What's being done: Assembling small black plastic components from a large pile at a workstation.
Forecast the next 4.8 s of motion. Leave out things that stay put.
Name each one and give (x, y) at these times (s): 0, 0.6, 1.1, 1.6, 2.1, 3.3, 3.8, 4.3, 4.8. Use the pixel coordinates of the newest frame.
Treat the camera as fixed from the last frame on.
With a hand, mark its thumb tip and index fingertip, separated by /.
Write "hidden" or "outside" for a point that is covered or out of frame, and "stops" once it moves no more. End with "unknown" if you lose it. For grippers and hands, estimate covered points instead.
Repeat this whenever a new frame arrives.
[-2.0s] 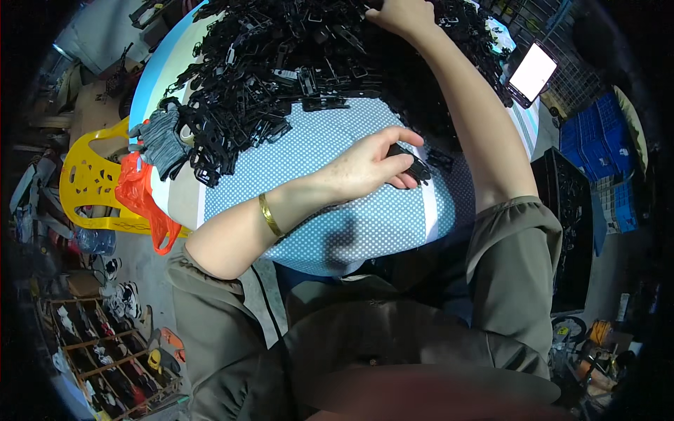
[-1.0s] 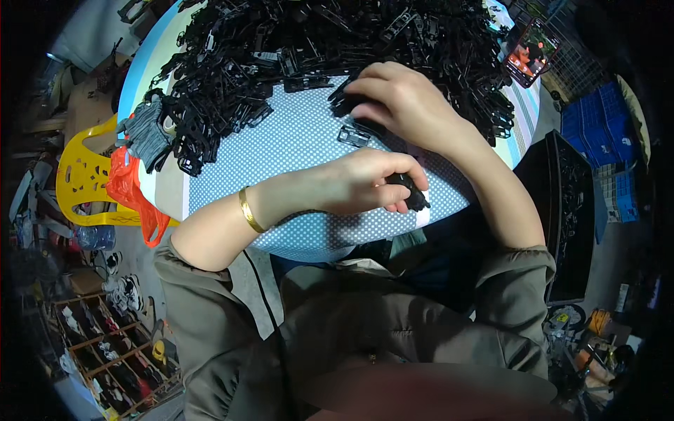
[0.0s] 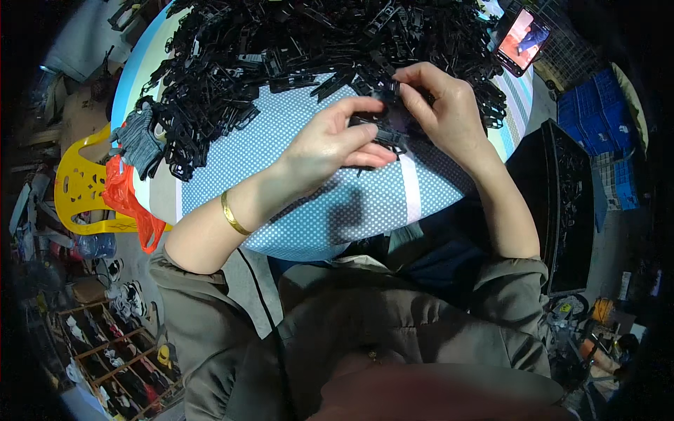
long black plastic component: (381, 134) (375, 121) (380, 120) (400, 197) hidden hidden hidden hidden hidden
long black plastic component: (293, 82) (293, 82) (293, 82) hidden hidden (371, 116) (391, 117) (396, 142) (372, 98)
left hand: (369, 123)/(377, 109) (359, 111)/(372, 96) (372, 123)/(374, 84) (306, 75)/(307, 58) (316, 71)/(313, 65) (357, 99)/(374, 91) (373, 104)/(384, 99) (385, 134)/(393, 124) (345, 89)/(360, 80)
right hand: (402, 89)/(398, 77) (392, 121)/(391, 110) (400, 141)/(387, 110) (425, 209)/(416, 188) (388, 119)/(381, 96) (392, 123)/(377, 103) (356, 70)/(345, 61) (261, 64)/(267, 55) (390, 106)/(377, 82)

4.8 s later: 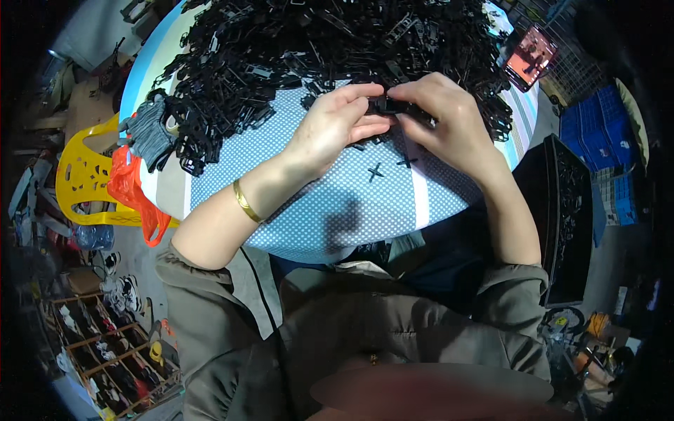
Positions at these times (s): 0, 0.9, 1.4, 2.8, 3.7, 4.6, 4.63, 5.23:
long black plastic component: (388, 107) (392, 117) (404, 198) hidden hidden hidden hidden hidden
long black plastic component: hidden hidden hidden (377, 104) (375, 109) (396, 107) (396, 110) (404, 128)
left hand: (363, 97)/(376, 89) (388, 126)/(393, 91) (285, 87)/(284, 76) (364, 97)/(377, 94) (363, 101)/(379, 92) (378, 101)/(384, 89) (379, 103)/(385, 92) (388, 112)/(397, 110)
right hand: (405, 117)/(395, 92) (405, 134)/(398, 112) (410, 206)/(408, 186) (401, 110)/(395, 100) (402, 131)/(389, 111) outside outside (334, 32)/(336, 12)

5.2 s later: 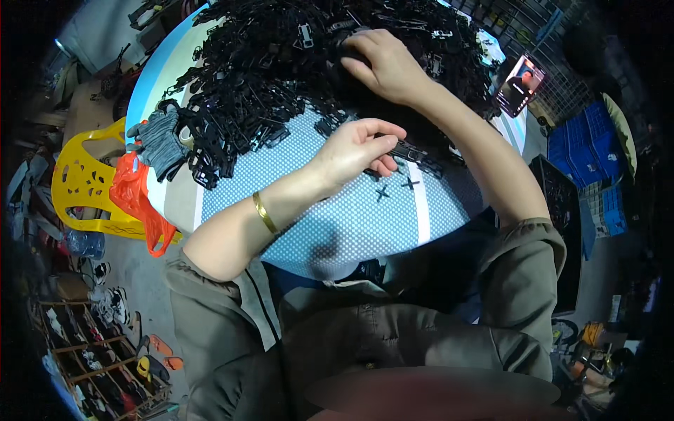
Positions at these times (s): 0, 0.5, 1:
long black plastic component: (408, 153) (400, 166) (407, 160)
left hand: (394, 138)/(401, 135) (392, 151)/(398, 151) (390, 144)/(400, 150)
right hand: (347, 61)/(349, 41) (380, 100)/(379, 89) (372, 101)/(370, 79)

